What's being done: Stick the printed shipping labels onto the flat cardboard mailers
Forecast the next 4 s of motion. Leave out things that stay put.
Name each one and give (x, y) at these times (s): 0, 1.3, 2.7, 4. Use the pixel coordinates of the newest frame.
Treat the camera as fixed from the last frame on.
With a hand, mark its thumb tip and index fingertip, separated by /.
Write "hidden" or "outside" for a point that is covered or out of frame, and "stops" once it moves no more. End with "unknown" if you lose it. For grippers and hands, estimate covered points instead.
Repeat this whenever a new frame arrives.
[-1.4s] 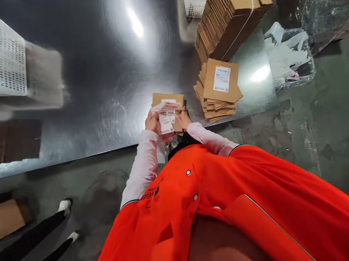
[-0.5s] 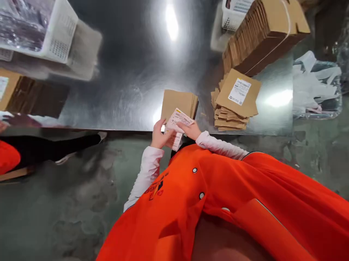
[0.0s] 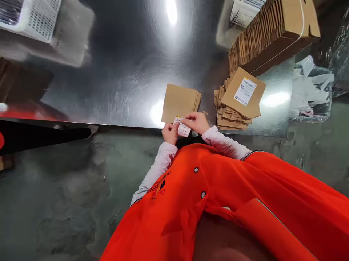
strip of shipping labels: (182, 128) (169, 100) (178, 123) (165, 97)
flat cardboard mailer: (179, 104) (185, 101) (243, 92) (243, 92)
flat cardboard mailer: hidden hidden (179, 106) (208, 89)
left hand: (180, 122)/(175, 128) (169, 103)/(169, 105) (181, 131)/(178, 127) (164, 103)/(167, 102)
right hand: (181, 121)/(182, 120) (190, 109)/(196, 101) (179, 103)/(180, 103) (227, 98)/(232, 90)

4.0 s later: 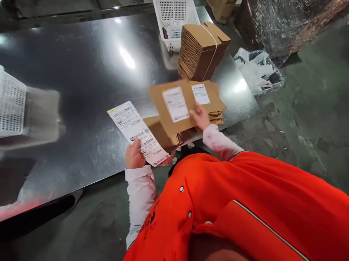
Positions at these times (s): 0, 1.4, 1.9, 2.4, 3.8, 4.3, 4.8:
strip of shipping labels: (136, 133) (164, 146) (151, 139) (127, 137) (165, 150) (152, 131) (141, 135)
flat cardboard mailer: (174, 107) (208, 96) (208, 96) (208, 96) hidden hidden hidden
flat cardboard mailer: (158, 131) (158, 131) (165, 133) (182, 101) (203, 95) (203, 95) hidden
left hand: (137, 139)/(141, 136) (168, 161)/(167, 160) (149, 142)/(149, 144) (138, 143)/(139, 142) (170, 166)/(168, 166) (149, 138)/(149, 141) (146, 145)/(145, 142)
right hand: (189, 108)/(192, 100) (157, 121)/(160, 113) (169, 140)/(166, 133) (198, 105)/(199, 97) (157, 124)/(158, 112) (173, 136)/(173, 128) unknown

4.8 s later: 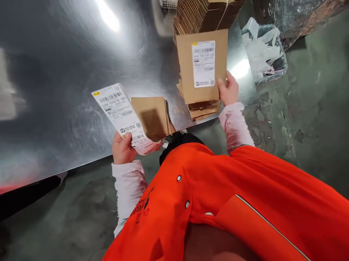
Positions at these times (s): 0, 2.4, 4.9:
strip of shipping labels: (123, 120) (124, 128) (121, 127)

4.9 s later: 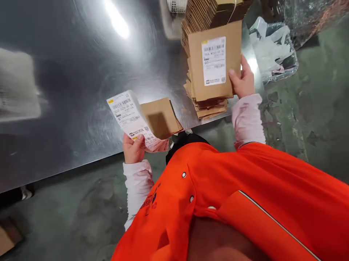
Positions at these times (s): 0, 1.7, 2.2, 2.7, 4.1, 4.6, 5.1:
strip of shipping labels: (134, 123) (166, 154) hidden hidden (166, 133) (150, 135) (128, 127)
flat cardboard mailer: (159, 118) (159, 118) (156, 116) (211, 73) stops
flat cardboard mailer: hidden hidden hidden (160, 119) (160, 119) (160, 119) (172, 86)
left hand: (144, 134)/(137, 127) (172, 161)/(170, 158) unknown

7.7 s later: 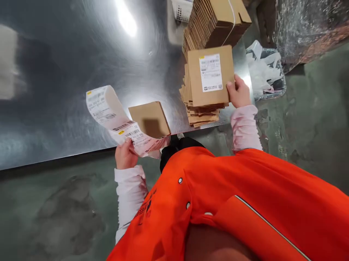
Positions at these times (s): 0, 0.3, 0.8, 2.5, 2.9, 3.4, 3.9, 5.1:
strip of shipping labels: (121, 127) (163, 132) (154, 142) (111, 121) (146, 126) (158, 142) (153, 135) (125, 125)
flat cardboard mailer: (176, 94) (208, 83) (208, 83) (208, 83) hidden hidden hidden hidden
flat cardboard mailer: (149, 120) (149, 120) (149, 120) (153, 100) (209, 82) (209, 82) (209, 82) hidden
flat cardboard mailer: hidden hidden hidden hidden (153, 118) (153, 118) (153, 118) (189, 76)
left hand: (130, 137)/(130, 135) (158, 145)/(156, 142) (151, 141)/(150, 142) (122, 128)/(127, 126) (150, 137)/(147, 131) (151, 139)/(151, 147) (158, 146)/(158, 144) (126, 127)/(125, 122)

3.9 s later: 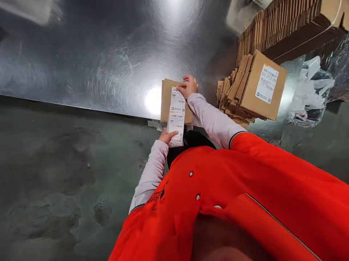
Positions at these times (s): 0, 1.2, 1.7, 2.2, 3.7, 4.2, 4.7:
strip of shipping labels: (177, 118) (168, 99) (181, 114) (180, 125) (157, 84) (181, 107) (177, 128)
flat cardboard mailer: (177, 102) (249, 70) (270, 86) (270, 86) (270, 86) hidden hidden
flat cardboard mailer: hidden (179, 100) (179, 100) (179, 100) (186, 90) (274, 83) (274, 83)
left hand: (179, 132)/(177, 128) (172, 102)/(166, 96) (185, 125)/(180, 119) (180, 122)/(176, 125) (159, 92)/(161, 94) (180, 122)/(176, 114) (176, 119)/(171, 126)
right hand: (178, 86)/(180, 86) (277, 94)/(279, 81) (183, 126)/(183, 127) (179, 119)/(179, 118) (202, 103)/(207, 92) (206, 118)/(211, 102) (176, 123)/(176, 121)

